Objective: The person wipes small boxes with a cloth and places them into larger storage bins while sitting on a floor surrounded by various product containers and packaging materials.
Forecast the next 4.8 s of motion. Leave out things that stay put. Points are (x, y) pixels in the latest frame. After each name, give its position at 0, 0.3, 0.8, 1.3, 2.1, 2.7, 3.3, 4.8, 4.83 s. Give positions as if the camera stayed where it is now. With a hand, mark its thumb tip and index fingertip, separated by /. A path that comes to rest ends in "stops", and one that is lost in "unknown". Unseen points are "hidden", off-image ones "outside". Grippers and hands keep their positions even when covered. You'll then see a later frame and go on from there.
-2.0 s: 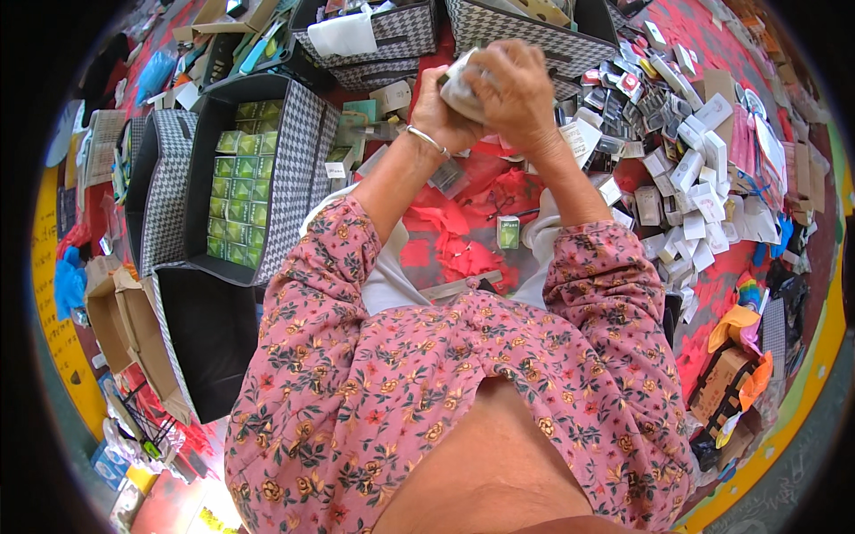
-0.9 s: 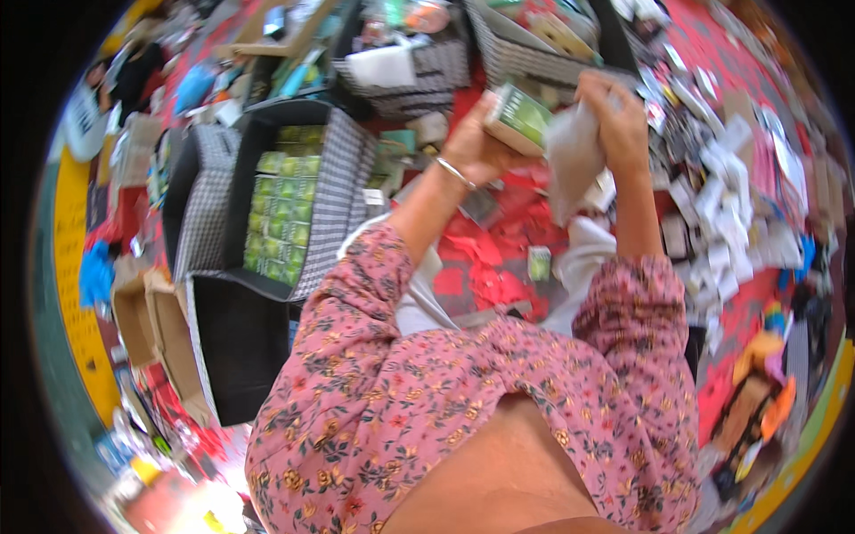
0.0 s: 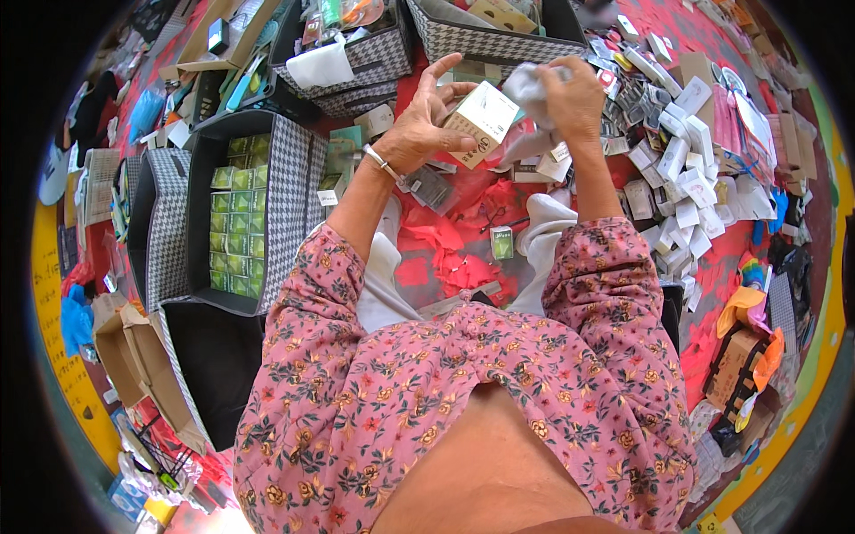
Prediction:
white wiping cloth: (529, 104) (514, 127) (543, 105) (492, 137) (530, 79) (456, 108) (520, 76) (500, 152) (500, 152)
small green and white box: (480, 123) (471, 115) (469, 98) (461, 89) (483, 109) (459, 87) (459, 94) (467, 87) (467, 86)
left hand: (475, 148)/(461, 59) (448, 111)/(467, 70) (424, 76)/(471, 68) (425, 79)/(458, 68) (475, 130)/(485, 78) (476, 139)/(468, 59) (411, 76)/(463, 69) (455, 84)/(442, 60) (460, 84)/(440, 57)
right hand: (536, 70)/(544, 69) (523, 74)/(529, 70) (550, 72)/(554, 71) (486, 108)/(491, 63) (544, 59)/(551, 58) (475, 86)/(481, 78) (537, 48)/(530, 53) (469, 116)/(475, 78) (467, 117)/(475, 81)

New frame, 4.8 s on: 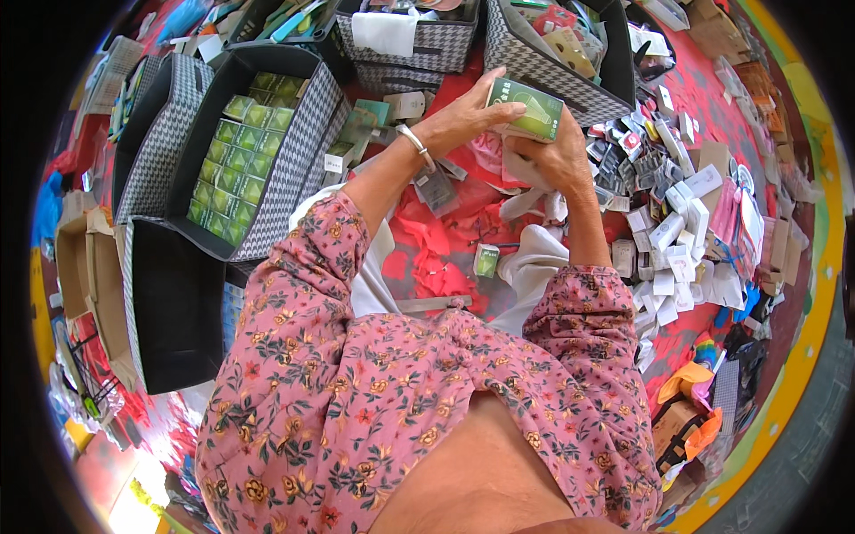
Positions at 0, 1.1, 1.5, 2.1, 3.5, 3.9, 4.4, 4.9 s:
white wiping cloth: (528, 180) (480, 163) (493, 185) (484, 192) (522, 232) (577, 217) (557, 202) (531, 188)
small green and white box: (524, 109) (390, 40) (259, 74) (293, 86) (292, 100) stops
small green and white box: (564, 186) (564, 186) (564, 186) (564, 186) (564, 186) (564, 189) (562, 189) (532, 131)
left hand: (521, 106)/(503, 72) (394, 53)/(370, 31) (269, 72)/(238, 78) (304, 95)/(269, 91) (532, 192)/(535, 177) (482, 167)/(480, 153) (480, 174)/(488, 154) (523, 116)/(540, 136)
right hand: (510, 137)/(528, 107) (479, 139)/(504, 116) (506, 154)/(515, 143) (494, 162)/(500, 156) (463, 240)/(473, 232) (569, 204)/(578, 200) (561, 194)/(577, 199) (550, 148)/(533, 148)

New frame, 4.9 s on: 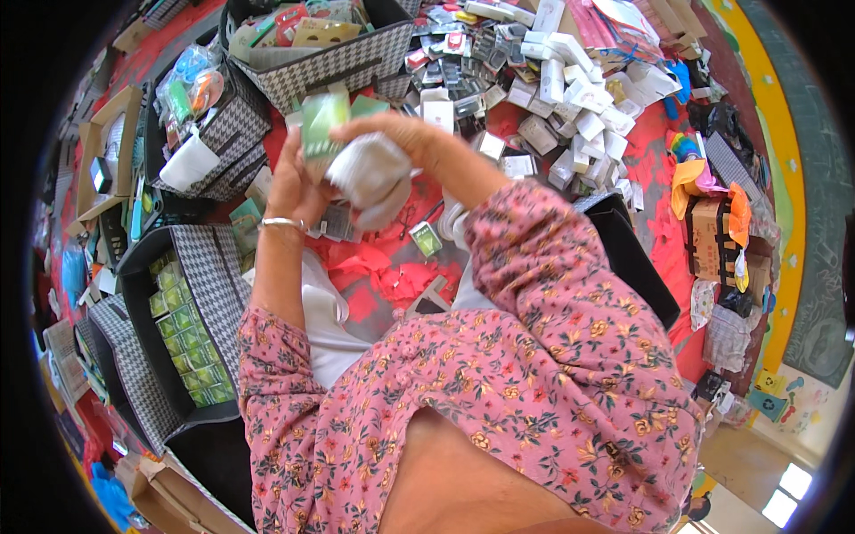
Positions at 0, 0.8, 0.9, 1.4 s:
white wiping cloth: (370, 174) (312, 154) (341, 107) (342, 110)
small green and white box: (323, 125) (318, 186) (341, 164) (321, 167)
left hand: (299, 125)/(335, 120) (325, 132)/(340, 126) (336, 125)/(358, 119) (351, 153)/(346, 135)
right hand: (345, 125)/(338, 138) (318, 127)/(326, 125) (340, 95)/(346, 93) (334, 99)/(347, 95)

